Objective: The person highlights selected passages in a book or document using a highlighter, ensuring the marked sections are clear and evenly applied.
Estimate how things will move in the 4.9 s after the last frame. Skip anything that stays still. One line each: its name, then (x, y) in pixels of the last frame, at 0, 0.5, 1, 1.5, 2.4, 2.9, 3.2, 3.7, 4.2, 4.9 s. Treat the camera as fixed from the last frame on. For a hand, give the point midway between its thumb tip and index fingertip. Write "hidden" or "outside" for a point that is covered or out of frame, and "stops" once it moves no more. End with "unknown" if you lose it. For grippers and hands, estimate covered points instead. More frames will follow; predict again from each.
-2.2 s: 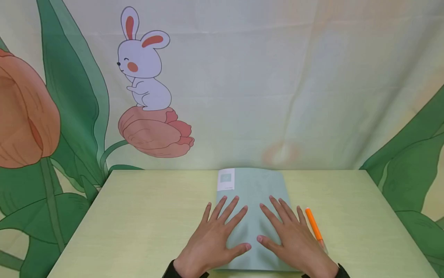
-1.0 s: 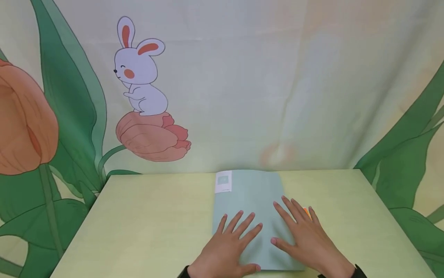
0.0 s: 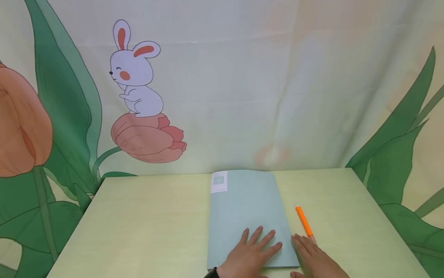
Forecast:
light blue folder: (248, 216) (248, 216) (248, 216) (248, 215) (236, 203) (215, 211) (207, 213) (206, 219) stops
left hand: (265, 249) (265, 247) (262, 246) (262, 247) (237, 220) (202, 214) (177, 215) (146, 223) (161, 234) (176, 243)
right hand: (276, 243) (278, 250) stops

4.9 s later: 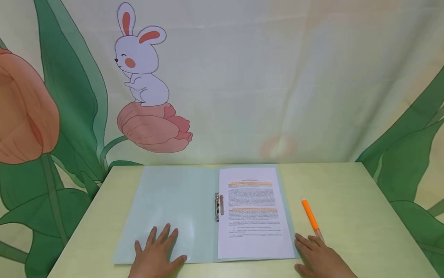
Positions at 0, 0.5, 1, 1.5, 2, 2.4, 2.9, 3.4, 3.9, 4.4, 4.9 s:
orange highlighter: (312, 217) (312, 217) (312, 217) (312, 217) (312, 217) (312, 217) (312, 217) (306, 212) (305, 206) (315, 199) (310, 204)
clear highlighter cap: (320, 235) (320, 235) (320, 235) hidden hidden hidden hidden hidden hidden hidden (293, 196)
left hand: (182, 232) (181, 233) (182, 225) (191, 221) (212, 218) (231, 217) (248, 226) (251, 230) (248, 229) (244, 223) (237, 212)
right hand: (282, 242) (279, 244) (279, 237) (277, 225) (280, 215) (284, 207) (289, 202) (295, 209) (295, 205) (295, 190) (284, 189)

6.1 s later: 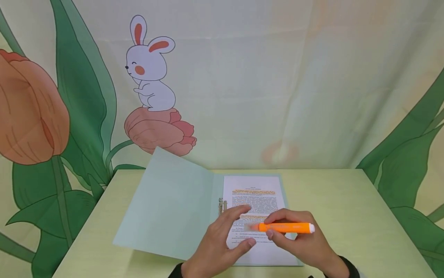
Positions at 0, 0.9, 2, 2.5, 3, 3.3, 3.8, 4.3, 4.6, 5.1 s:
orange highlighter: (283, 228) (282, 240) (281, 244) (277, 245) (342, 216) (337, 218) (331, 221) (327, 223) stops
clear highlighter cap: (251, 227) (251, 238) (251, 245) (248, 245) (202, 240) (215, 250) (230, 266) (245, 273) (254, 277) hidden
left hand: (245, 214) (250, 228) (248, 237) (244, 237) (208, 225) (218, 238) (230, 251) (244, 266) (249, 265) (249, 271)
right hand: (256, 219) (253, 228) (255, 230) (252, 229) (307, 198) (302, 201) (298, 203) (293, 205) stops

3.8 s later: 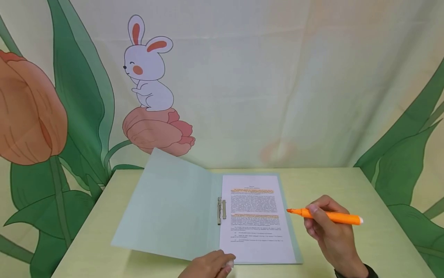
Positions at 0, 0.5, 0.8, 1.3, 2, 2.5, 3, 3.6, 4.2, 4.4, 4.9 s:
orange highlighter: (326, 216) (322, 217) (320, 216) (321, 216) (321, 215) (322, 215) (321, 215) (316, 211) (296, 185) (290, 176) (267, 174)
clear highlighter cap: (229, 264) (244, 271) (253, 275) hidden hidden hidden hidden hidden hidden hidden hidden
left hand: (228, 250) (242, 264) (248, 263) (248, 269) (248, 257) (233, 228) (226, 231) (226, 236) (226, 236) unknown
right hand: (295, 201) (291, 203) (289, 202) (290, 202) (291, 201) (292, 201) (291, 201) (286, 196) (269, 177) (264, 171) (246, 169)

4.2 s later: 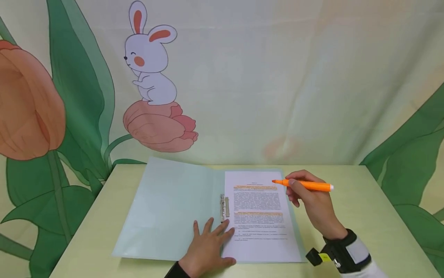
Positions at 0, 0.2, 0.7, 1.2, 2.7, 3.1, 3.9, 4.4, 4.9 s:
orange highlighter: (303, 185) (296, 175) (272, 172) (258, 180) (250, 189) stops
right hand: (275, 175) (269, 169) (251, 167) (239, 174) (235, 182) stops

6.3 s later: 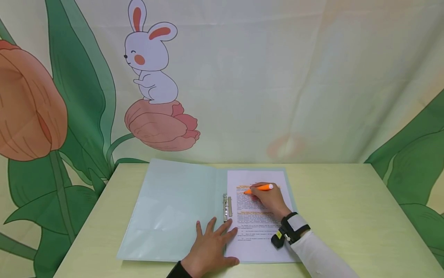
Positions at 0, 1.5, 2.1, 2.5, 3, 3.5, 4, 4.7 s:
orange highlighter: (259, 189) (265, 190) (268, 189) (271, 189) (273, 190) (275, 190) (277, 190) (279, 190)
right hand: (243, 182) (248, 183) (251, 183) (253, 183) (255, 183) (257, 183) (259, 183) (261, 184)

